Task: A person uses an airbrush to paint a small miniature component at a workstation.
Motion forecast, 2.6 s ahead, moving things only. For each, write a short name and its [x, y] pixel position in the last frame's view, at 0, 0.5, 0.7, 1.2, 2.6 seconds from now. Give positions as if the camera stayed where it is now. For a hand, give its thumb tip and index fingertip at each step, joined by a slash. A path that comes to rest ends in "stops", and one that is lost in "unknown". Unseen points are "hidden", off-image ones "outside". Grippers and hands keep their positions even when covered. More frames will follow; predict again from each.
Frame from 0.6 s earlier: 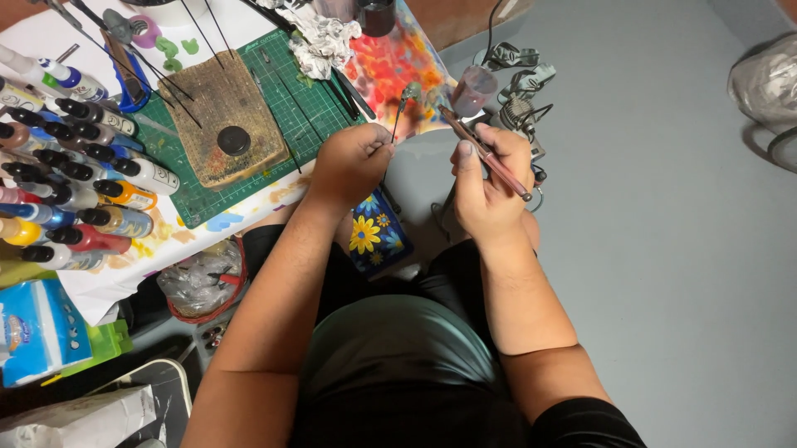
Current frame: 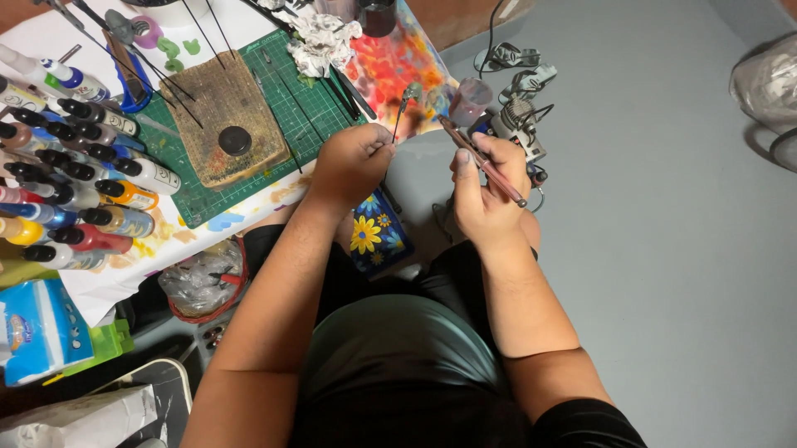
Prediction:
airbrush with red handle and paint cup: [479, 156] [489, 150] [502, 140] [525, 129] [516, 124]
miniature part on a thin stick: [406, 100] [410, 104] [414, 108] [424, 118] [423, 115]
right hand: [467, 152]/[479, 142] [476, 143]/[485, 131] [488, 135]/[499, 121] [508, 129]/[512, 112] [499, 123]/[504, 107]

